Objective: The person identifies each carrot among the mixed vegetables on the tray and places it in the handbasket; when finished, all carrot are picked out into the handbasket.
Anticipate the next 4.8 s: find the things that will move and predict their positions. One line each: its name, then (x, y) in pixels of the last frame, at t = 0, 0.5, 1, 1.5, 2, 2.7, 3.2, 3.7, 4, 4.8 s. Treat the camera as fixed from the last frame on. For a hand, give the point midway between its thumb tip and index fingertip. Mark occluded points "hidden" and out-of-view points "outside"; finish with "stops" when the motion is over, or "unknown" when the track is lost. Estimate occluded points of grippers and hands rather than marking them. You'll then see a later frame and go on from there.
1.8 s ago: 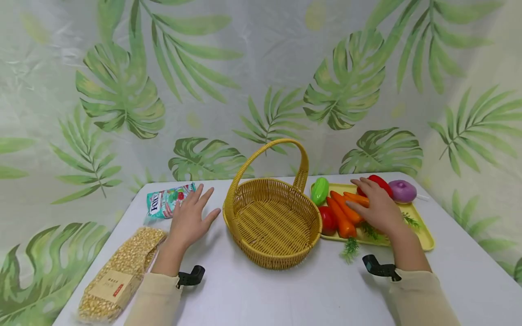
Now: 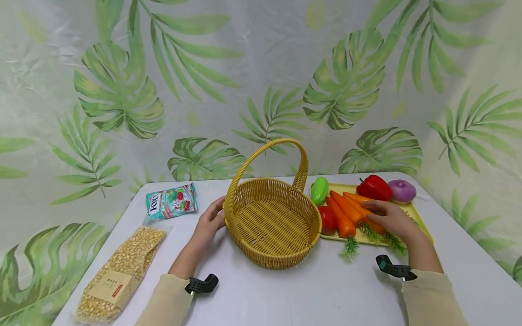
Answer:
orange carrot with green leaves: (367, 217) (366, 215) (365, 208) (365, 204) (361, 199) (350, 203) (342, 208) (335, 210) (336, 209) (321, 214)
right hand: (363, 209) (361, 212) (365, 208) (366, 204) (359, 200) (350, 204) (346, 206) (340, 207) (340, 206) (327, 212)

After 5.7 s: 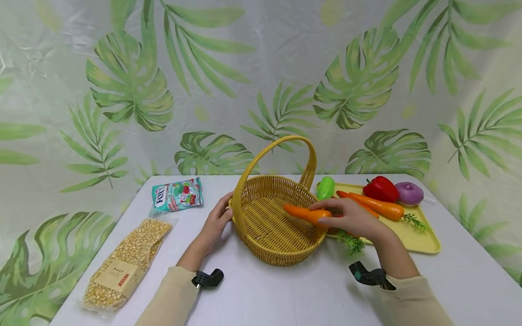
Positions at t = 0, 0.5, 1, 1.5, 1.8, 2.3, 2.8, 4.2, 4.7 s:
orange carrot with green leaves: (310, 215) (300, 215) (290, 221) (289, 223) (283, 224) stops
right hand: (317, 215) (305, 216) (299, 220) (296, 223) (299, 217) (312, 210) (321, 222) (343, 212) (341, 217)

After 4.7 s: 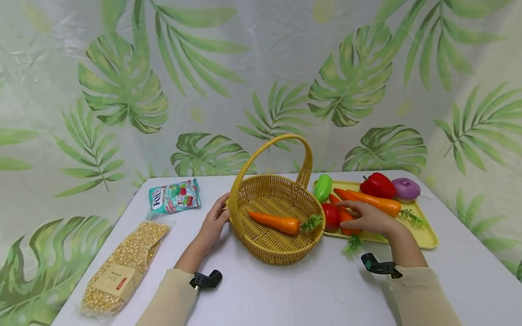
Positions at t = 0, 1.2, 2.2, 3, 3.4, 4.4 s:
orange carrot with green leaves: (344, 216) (342, 200) (334, 194) (336, 188) (335, 183) (333, 177)
right hand: (339, 214) (344, 203) (337, 197) (338, 190) (339, 186) (344, 181)

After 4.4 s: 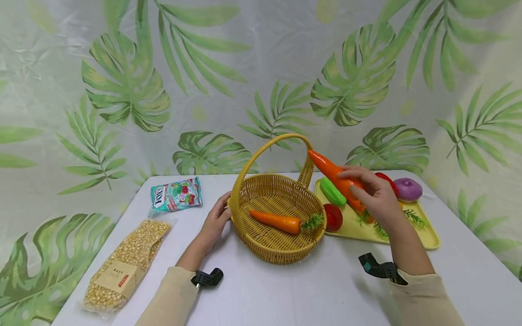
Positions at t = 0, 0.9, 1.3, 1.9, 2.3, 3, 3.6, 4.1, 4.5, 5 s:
orange carrot with green leaves: (335, 177) (299, 199) (291, 204) (281, 212) (270, 208) (273, 214) stops
right hand: (346, 181) (308, 205) (300, 209) (290, 213) (278, 207) (278, 211) (281, 199) (305, 192) (322, 187) (330, 192)

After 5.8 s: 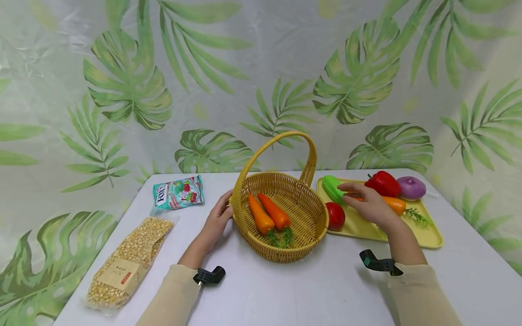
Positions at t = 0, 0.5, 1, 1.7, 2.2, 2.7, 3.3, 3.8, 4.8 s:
orange carrot with green leaves: (365, 204) (365, 204) (365, 204) (363, 201) (365, 202) (362, 204) (362, 204) (360, 193) (341, 196)
right hand: (343, 192) (343, 194) (345, 195) (355, 192) (362, 193) (355, 202) (358, 202) (361, 192) (342, 198)

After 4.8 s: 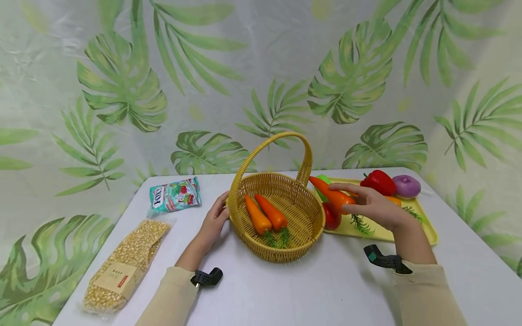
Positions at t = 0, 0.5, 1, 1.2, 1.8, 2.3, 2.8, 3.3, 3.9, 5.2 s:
orange carrot with green leaves: (334, 196) (333, 200) (320, 206) (315, 205) (308, 207) (306, 207) (288, 210) stops
right hand: (338, 198) (336, 200) (325, 204) (321, 205) (316, 203) (313, 202) (312, 203) (313, 201) (332, 193) (352, 188)

